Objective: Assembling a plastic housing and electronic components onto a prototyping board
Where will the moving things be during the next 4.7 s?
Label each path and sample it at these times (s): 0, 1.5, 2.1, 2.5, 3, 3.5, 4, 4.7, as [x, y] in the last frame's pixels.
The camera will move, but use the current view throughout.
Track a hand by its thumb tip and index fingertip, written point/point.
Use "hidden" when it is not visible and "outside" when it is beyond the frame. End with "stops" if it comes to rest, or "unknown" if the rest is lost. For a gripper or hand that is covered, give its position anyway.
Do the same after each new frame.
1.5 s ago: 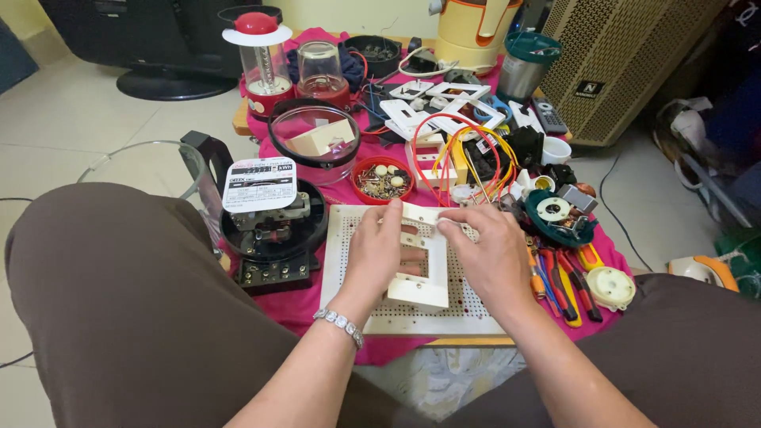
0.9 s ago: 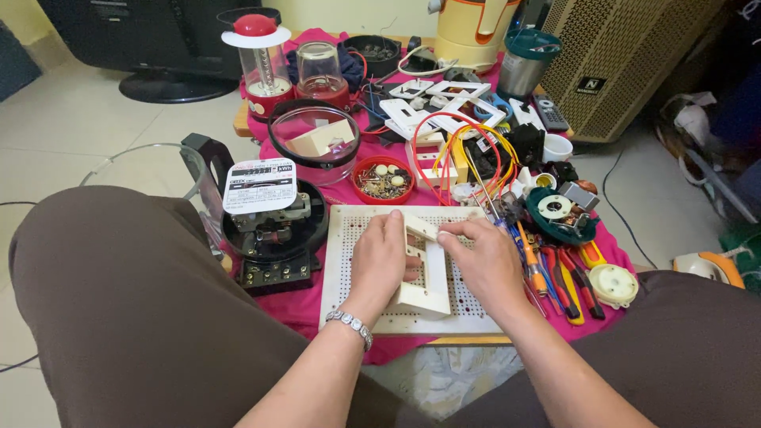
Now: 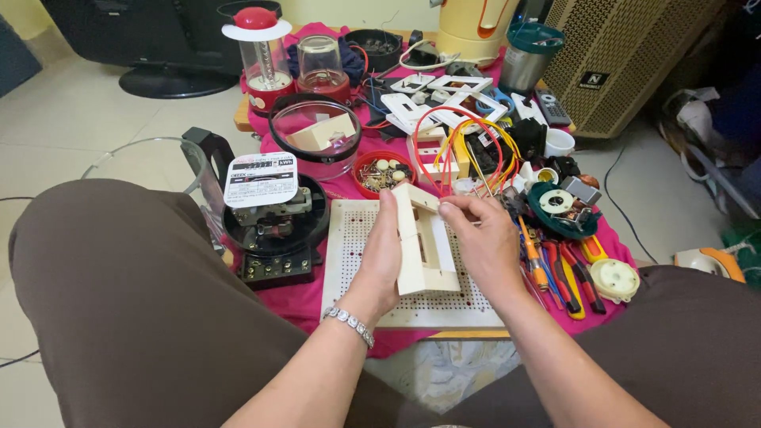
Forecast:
small white wipe: [445, 207] [442, 203] [437, 205] [420, 208] [424, 215] [428, 222] hidden hidden
left hand: [378, 191]/[409, 192] [391, 202]/[412, 205] [390, 202]/[414, 206] [387, 203]/[408, 206] [392, 201]/[406, 200] [371, 199]/[391, 196] [393, 184]/[398, 172] [402, 185]/[408, 177]
right hand: [444, 210]/[444, 203] [449, 202]/[453, 192] [437, 214]/[440, 198] [422, 216]/[423, 203] [426, 214]/[425, 205] [428, 233]/[430, 224] [429, 245]/[430, 232] [428, 223]/[438, 214]

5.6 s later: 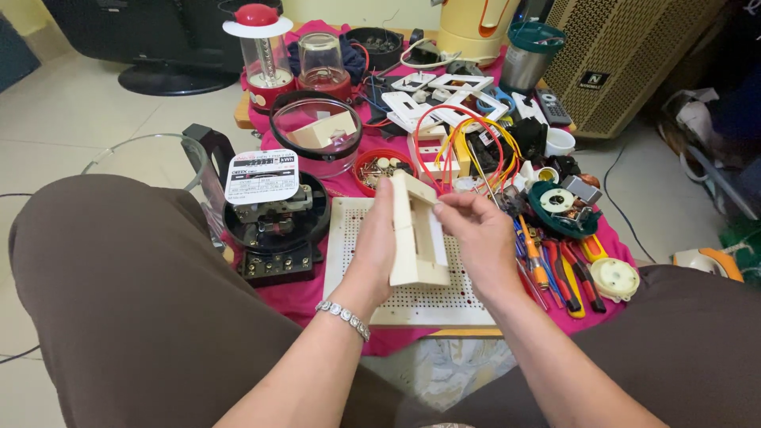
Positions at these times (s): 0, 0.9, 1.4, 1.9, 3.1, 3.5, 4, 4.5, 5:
cream plastic housing box: [417, 231] [422, 254] [420, 249] [418, 259] [421, 221] [409, 211] [406, 211] [384, 202] [377, 204]
left hand: [380, 181]/[406, 194] [388, 202]/[417, 219] [388, 197]/[414, 217] [389, 198]/[420, 222] [403, 197]/[415, 212] [392, 181]/[407, 197] [386, 184]/[396, 204] [356, 177]/[385, 199] [344, 180]/[372, 202]
right hand: [436, 210]/[441, 200] [426, 225]/[423, 209] [447, 211]/[449, 199] [409, 223]/[407, 214] [440, 199]/[439, 191] [408, 220]/[406, 209] [401, 229]/[401, 218] [393, 245]/[389, 234] [414, 242]/[413, 225]

